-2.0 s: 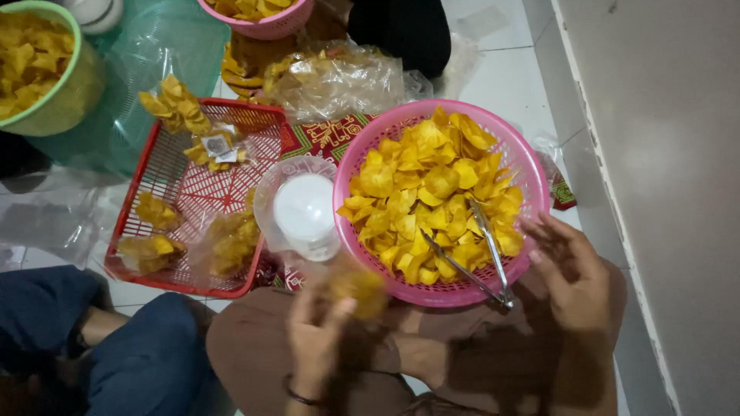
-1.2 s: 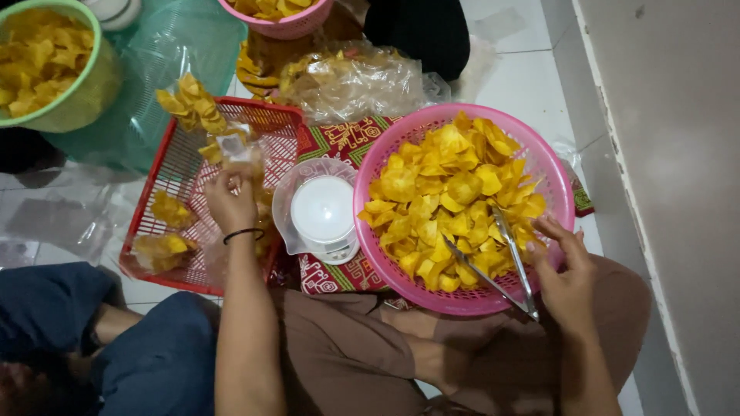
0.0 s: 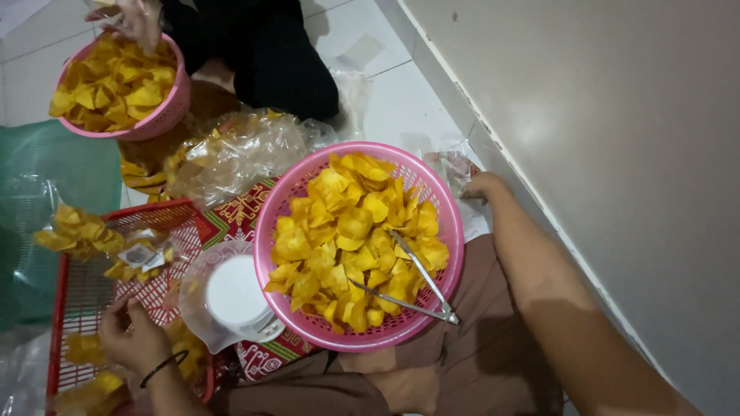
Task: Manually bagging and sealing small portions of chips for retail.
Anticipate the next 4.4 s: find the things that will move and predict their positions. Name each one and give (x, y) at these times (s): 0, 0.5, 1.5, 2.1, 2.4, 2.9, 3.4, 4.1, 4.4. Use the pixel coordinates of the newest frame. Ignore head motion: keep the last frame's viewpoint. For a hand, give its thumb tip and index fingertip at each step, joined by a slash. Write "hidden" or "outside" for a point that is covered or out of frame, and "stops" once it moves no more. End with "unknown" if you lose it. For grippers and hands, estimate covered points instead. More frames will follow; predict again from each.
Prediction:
metal tongs: (416, 287) (416, 287) (416, 287) (416, 287) (416, 287) (432, 290) (477, 334) (426, 303) (445, 319)
clear plastic bag: (453, 176) (457, 179) (388, 300) (344, 293) (344, 295) (334, 296) (315, 302) (332, 299) (323, 296)
left hand: (130, 304)/(128, 299) (139, 306)/(139, 301) (346, 352)/(385, 321) (360, 333)/(352, 291) (386, 321)/(397, 301) (358, 324)/(365, 300) (335, 326)/(339, 300) (369, 328)/(374, 297) (345, 327)/(346, 294)
right hand: (462, 198)/(472, 194) (476, 184)/(477, 192) (442, 323)/(430, 317) (447, 315)/(439, 313) (451, 292)/(443, 267) (446, 324)/(440, 306) (538, 357)/(525, 356) (466, 330)/(463, 334) (489, 341)/(495, 349)

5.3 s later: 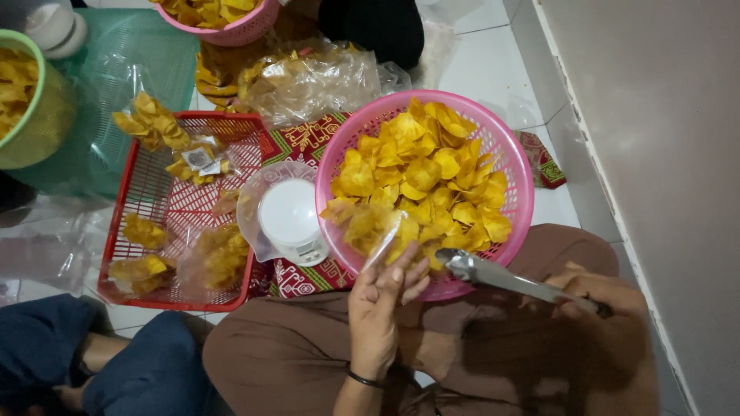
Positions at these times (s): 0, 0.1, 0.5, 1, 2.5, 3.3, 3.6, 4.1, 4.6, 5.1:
metal tongs: (518, 283) (518, 290) (507, 293) (475, 280) (440, 281) (469, 267) (494, 254) (473, 243) (536, 245) (556, 267)
clear plastic bag: (376, 237) (376, 237) (376, 238) (377, 238) (342, 281) (313, 275) (279, 292) (275, 302) (270, 303) (277, 297)
left hand: (395, 272)/(391, 239) (394, 272)/(391, 240) (402, 272)/(397, 239) (425, 285)/(402, 238) (406, 291)/(401, 260) (347, 265)/(352, 259) (301, 272)/(306, 258) (279, 279)/(283, 267) (274, 279)/(279, 264) (281, 275)/(285, 259)
right hand: (560, 313)/(558, 324) (557, 319)/(558, 327) (533, 316)/(538, 327) (515, 305)/(510, 318) (480, 288)/(478, 319) (526, 274)/(512, 298) (511, 282)/(514, 256) (477, 268)/(489, 222) (527, 264)/(548, 236) (548, 276)/(564, 261)

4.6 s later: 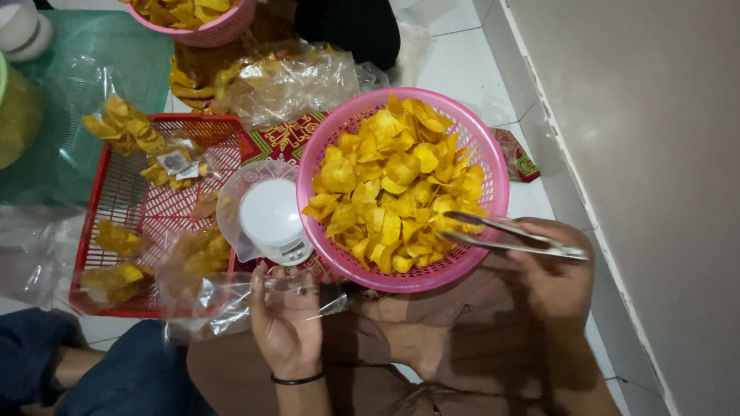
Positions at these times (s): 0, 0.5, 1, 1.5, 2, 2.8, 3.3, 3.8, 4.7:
metal tongs: (515, 237) (533, 259) (559, 280) (513, 325) (513, 322) (496, 301) (499, 302) (482, 285) (512, 303)
clear plastic bag: (254, 306) (261, 300) (317, 264) (331, 252) (365, 245) (375, 238) (373, 238) (396, 248) (392, 265)
left hand: (258, 282)/(263, 266) (265, 278)/(268, 261) (316, 241)/(324, 227) (347, 247)/(354, 228) (369, 249)/(385, 233) (393, 258)/(393, 224) (381, 260)/(381, 222) (399, 266)/(425, 244) (359, 253)/(370, 221)
right hand: (507, 256)/(526, 229) (528, 268)/(542, 253) (586, 295)/(586, 278) (506, 386)/(525, 347) (512, 357)/(539, 338) (511, 335)/(501, 325) (499, 333)/(501, 318) (473, 316)/(480, 304) (519, 336)/(519, 307)

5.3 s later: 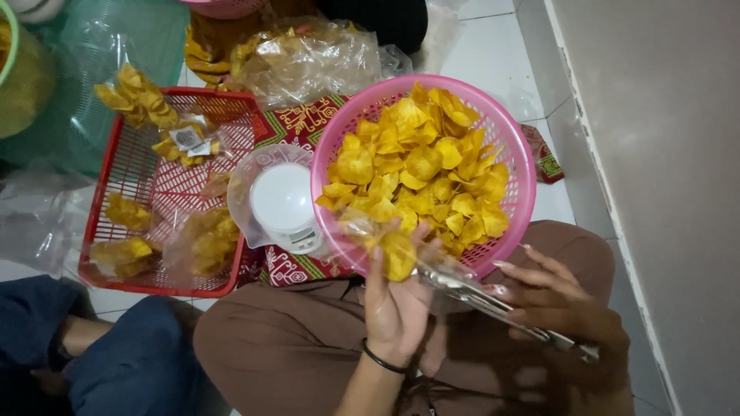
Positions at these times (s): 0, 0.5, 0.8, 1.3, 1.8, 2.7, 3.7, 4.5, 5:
metal tongs: (503, 311) (474, 304) (491, 313) (528, 320) (587, 294) (512, 246) (466, 240) (471, 234) (532, 224)
clear plastic bag: (405, 257) (411, 265) (416, 273) (424, 279) (395, 271) (328, 254) (342, 257) stops
left hand: (378, 251)/(397, 220) (405, 256)/(418, 227) (374, 248)/(389, 223) (363, 254)/(393, 221) (336, 259)/(347, 236) (278, 265)/(284, 242) (280, 264)/(280, 243) (271, 277)/(275, 256) (189, 286)/(200, 275)
right hand: (507, 341)/(513, 321) (469, 333)/(470, 315) (490, 341)/(497, 323) (541, 352)/(553, 324) (608, 312)/(613, 290) (491, 269)/(521, 231) (446, 258)/(464, 223) (441, 240)/(466, 200) (516, 231)/(519, 206)

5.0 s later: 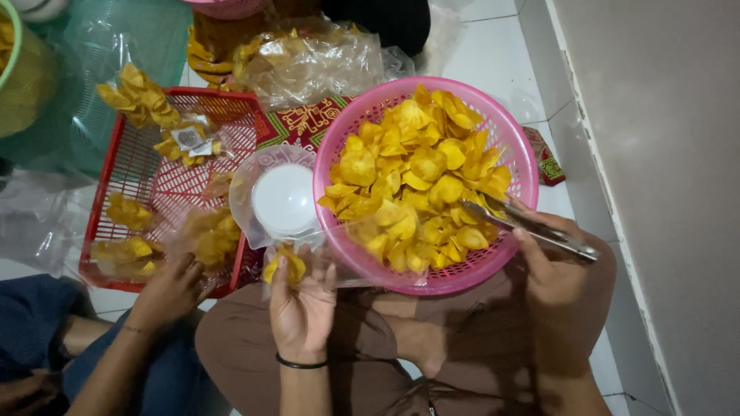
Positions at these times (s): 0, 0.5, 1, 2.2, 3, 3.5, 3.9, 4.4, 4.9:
metal tongs: (532, 226) (533, 231) (486, 233) (499, 185) (523, 211) (484, 198) (534, 230) (522, 262) (553, 246)
left hand: (190, 285)/(201, 275) (224, 258)/(223, 257) (220, 269)/(237, 262) (218, 267)/(231, 253) (210, 253)/(220, 231) (232, 262)/(245, 251) (210, 253)/(234, 253) (179, 244)/(180, 237) (190, 259)/(202, 250)
right hand: (516, 233)/(519, 208) (517, 248)/(537, 205) (466, 250)/(496, 211) (474, 189)/(506, 162) (490, 211)/(516, 181) (448, 203)/(465, 176) (513, 233)/(517, 216) (502, 286)/(502, 251) (541, 252)/(541, 229)

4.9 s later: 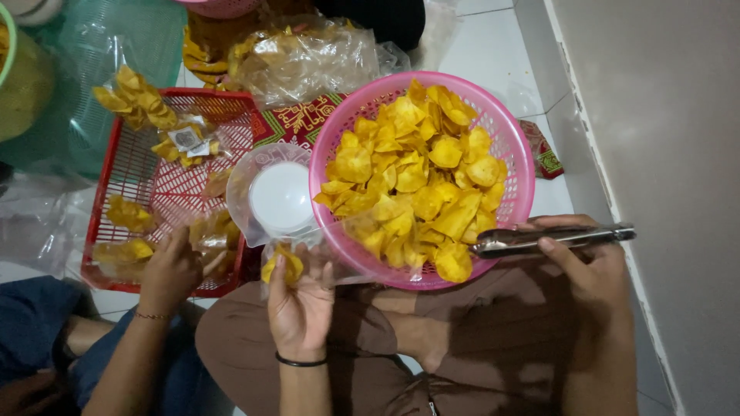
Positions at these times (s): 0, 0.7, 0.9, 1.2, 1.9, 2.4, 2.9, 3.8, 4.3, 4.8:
metal tongs: (553, 239) (608, 252) (581, 261) (560, 264) (532, 276) (562, 276) (580, 228) (542, 208) (536, 202) (546, 215)
clear plastic bag: (341, 257) (361, 247) (372, 253) (398, 260) (425, 263) (416, 262) (344, 250) (332, 252) stops
left hand: (191, 256)/(202, 247) (198, 253)/(193, 245) (192, 254)/(205, 233) (189, 252)/(185, 248) (181, 248)/(208, 231) (186, 260)/(191, 251) (187, 274)/(202, 260) (183, 270)/(214, 248) (188, 268)/(218, 247) (223, 267)/(246, 249)
right hand: (541, 246)/(541, 222) (599, 253)/(605, 243) (568, 259)/(576, 252) (551, 266)/(562, 255) (507, 284)/(518, 270) (550, 275)/(556, 266) (569, 228)/(577, 218) (520, 220)/(551, 186) (511, 210)/(529, 190) (527, 229)/(553, 194)

